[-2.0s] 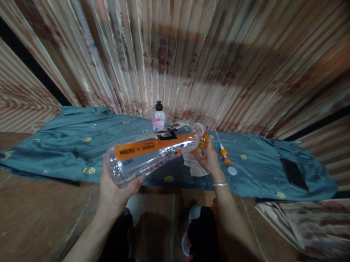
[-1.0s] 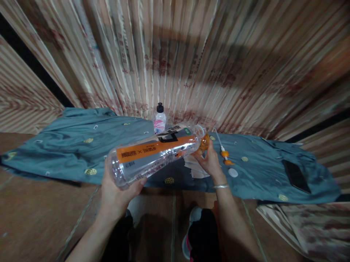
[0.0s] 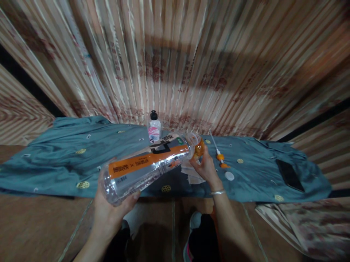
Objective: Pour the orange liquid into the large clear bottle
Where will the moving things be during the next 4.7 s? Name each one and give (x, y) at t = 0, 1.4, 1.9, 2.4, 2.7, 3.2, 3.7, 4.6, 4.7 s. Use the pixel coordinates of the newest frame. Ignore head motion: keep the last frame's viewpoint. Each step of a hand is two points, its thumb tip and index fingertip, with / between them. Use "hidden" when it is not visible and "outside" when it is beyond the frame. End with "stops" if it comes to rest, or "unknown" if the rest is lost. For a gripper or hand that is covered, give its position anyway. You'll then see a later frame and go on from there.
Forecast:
left hand: (140, 185)/(119, 165) (142, 185)/(121, 169) (141, 185)/(121, 160) (141, 185)/(119, 159) (143, 188)/(119, 158) (141, 184)/(118, 158) (141, 184)/(117, 158) (141, 185)/(119, 163) (141, 185)/(121, 164)

